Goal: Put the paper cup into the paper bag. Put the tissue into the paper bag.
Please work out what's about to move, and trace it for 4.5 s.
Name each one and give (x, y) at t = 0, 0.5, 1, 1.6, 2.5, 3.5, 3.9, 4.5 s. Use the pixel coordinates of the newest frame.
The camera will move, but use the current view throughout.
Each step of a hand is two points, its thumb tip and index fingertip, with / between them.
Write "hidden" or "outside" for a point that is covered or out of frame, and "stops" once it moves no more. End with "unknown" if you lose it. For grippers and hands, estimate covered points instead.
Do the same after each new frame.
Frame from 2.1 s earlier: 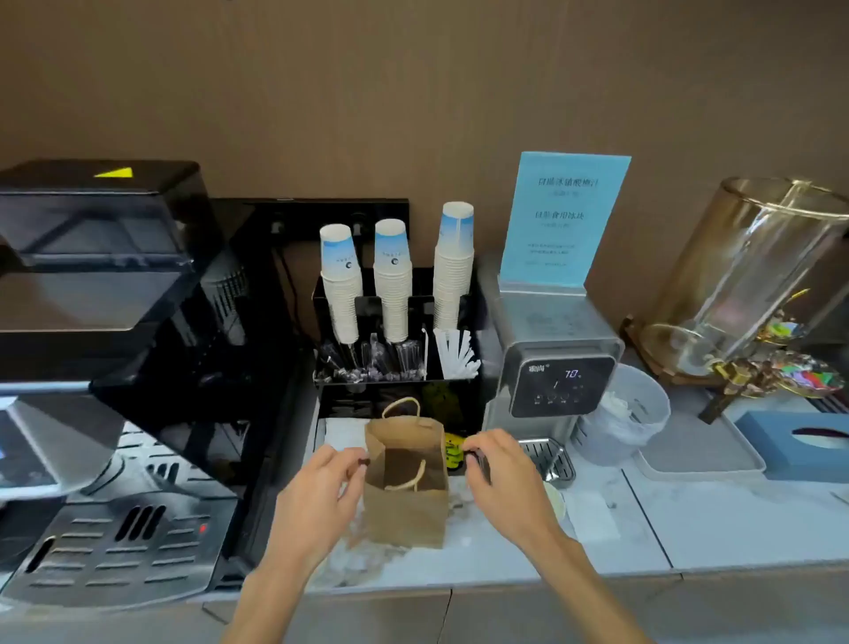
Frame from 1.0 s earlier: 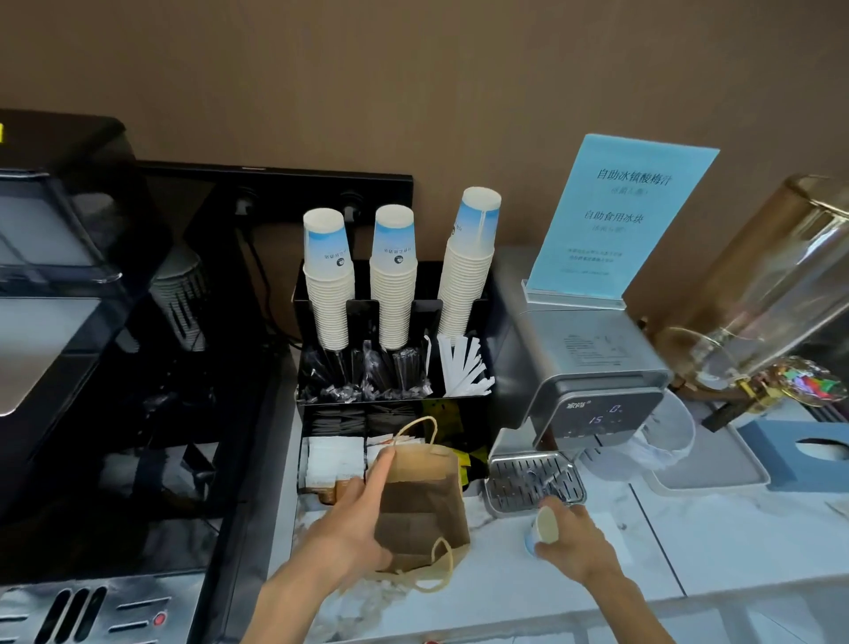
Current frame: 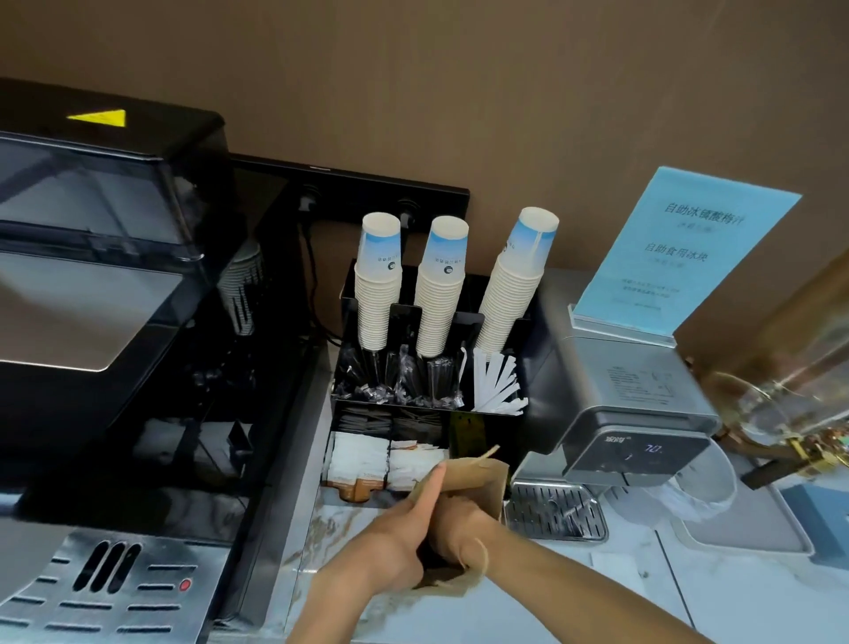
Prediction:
brown paper bag: (462, 511) (454, 515) (453, 521) (451, 526) (452, 525) (459, 526) (461, 524) (481, 532)
blue and white paper cup: (439, 528) (435, 533) (431, 537) (449, 545) stops
white folded tissue: (617, 574) (617, 574) (617, 574) (621, 580) (551, 518) hidden hidden (480, 556)
left hand: (402, 557)/(441, 457) (408, 565)/(433, 453) (407, 561)/(430, 452) (415, 571)/(428, 459) (421, 575)/(429, 459) (418, 571)/(435, 461) (419, 565)/(436, 454) (469, 584)/(461, 462)
right hand: (445, 552)/(438, 525) (413, 566)/(416, 515) (440, 519)/(438, 523) (626, 565)/(651, 567) (537, 499)/(531, 480) (448, 518)/(446, 506) (454, 531)/(448, 523) (676, 581)/(688, 590)

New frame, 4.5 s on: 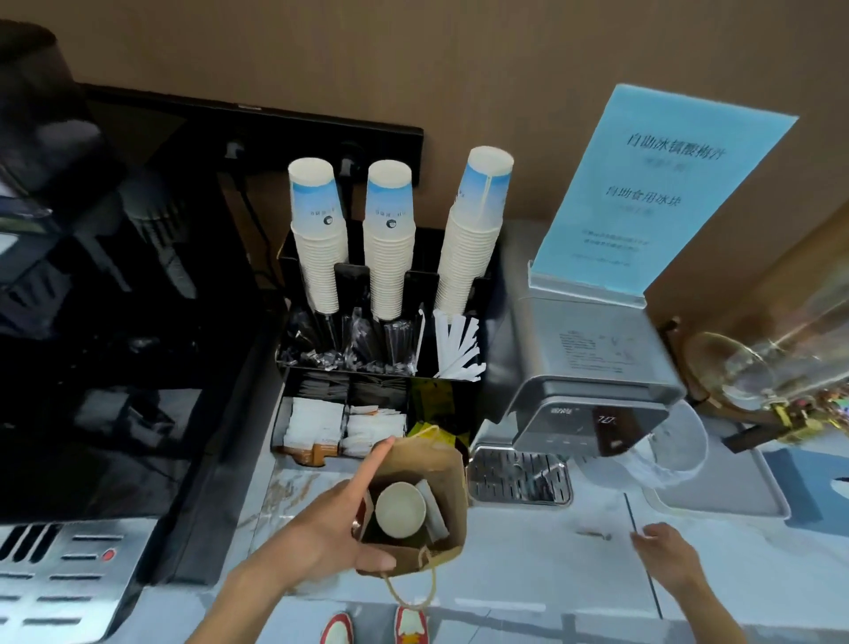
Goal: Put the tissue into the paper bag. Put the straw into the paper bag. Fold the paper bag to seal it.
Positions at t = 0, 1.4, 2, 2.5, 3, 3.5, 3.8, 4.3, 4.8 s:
brown paper bag: (415, 505) (408, 505) (416, 504) (412, 514) (407, 531) (400, 523) (392, 529) (399, 541) (390, 550)
thin black straw: (643, 555) (398, 513) hidden hidden hidden hidden hidden hidden hidden
left hand: (398, 557)/(396, 433) (401, 561)/(391, 428) (394, 570)/(397, 435) (391, 577)/(399, 442) (396, 555)/(389, 448) (361, 582)/(366, 507) (352, 522)/(361, 513) (347, 524)/(373, 533) (374, 535)/(387, 534)
right hand: (635, 546)/(647, 555) (397, 492)/(397, 503) (383, 544)/(383, 523) (396, 555)/(402, 531) (501, 520)/(462, 523) (428, 580)/(434, 532) (425, 539)/(418, 527) (465, 548)/(450, 543) (393, 554)/(390, 501)

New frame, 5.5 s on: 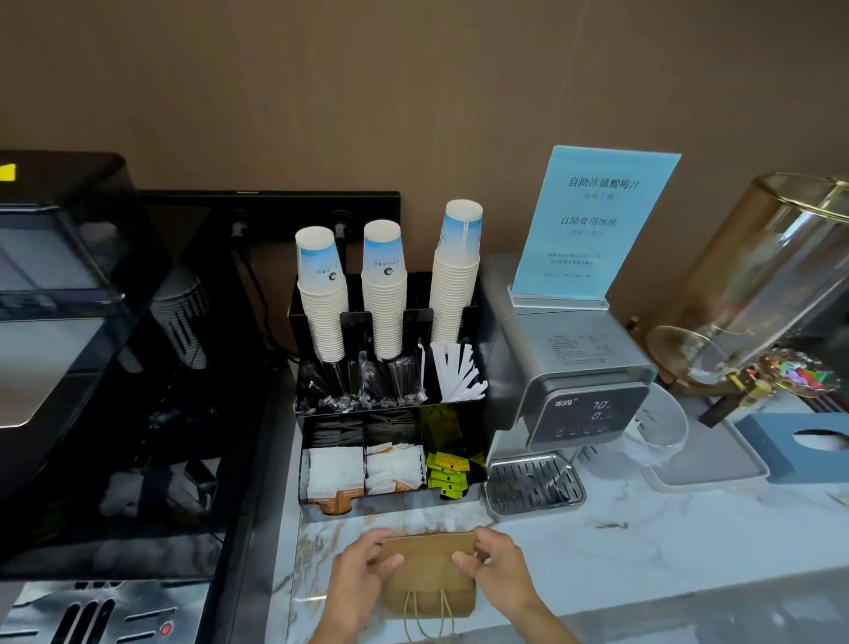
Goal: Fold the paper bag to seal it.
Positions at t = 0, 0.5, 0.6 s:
brown paper bag: (428, 574) (438, 551) (449, 531)
left hand: (397, 567)/(400, 553) (408, 516)/(372, 533) (419, 489)/(372, 503)
right hand: (455, 563)/(470, 566) (471, 530)/(497, 549) (484, 506)/(511, 531)

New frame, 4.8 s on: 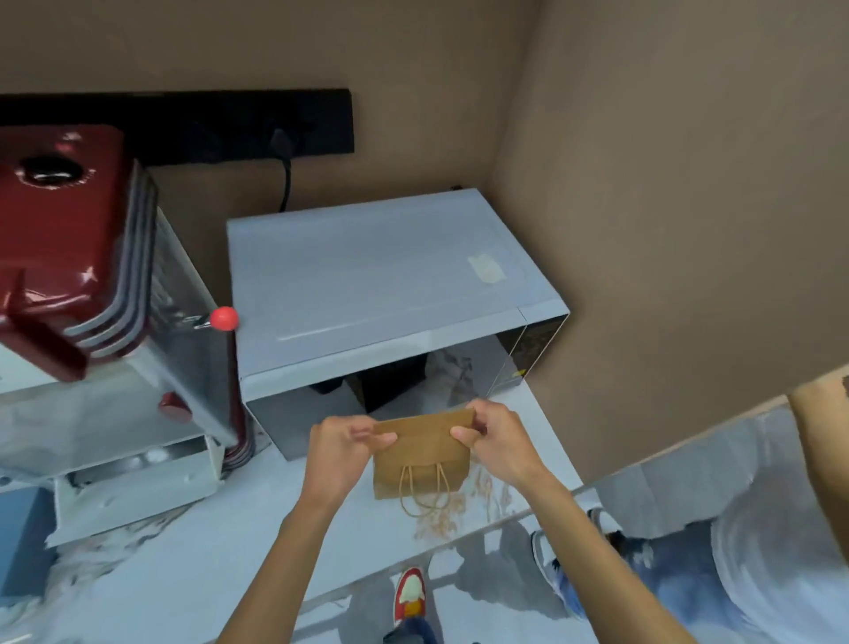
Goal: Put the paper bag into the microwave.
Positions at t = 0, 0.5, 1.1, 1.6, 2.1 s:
left hand: (393, 437)/(384, 449) (381, 455)/(384, 453) (395, 435)/(394, 441) (375, 450)/(390, 463) (387, 440)/(383, 462)
right hand: (454, 430)/(462, 431) (443, 437)/(449, 439) (418, 440)/(432, 432) (446, 428)/(441, 437) (441, 425)/(443, 434)

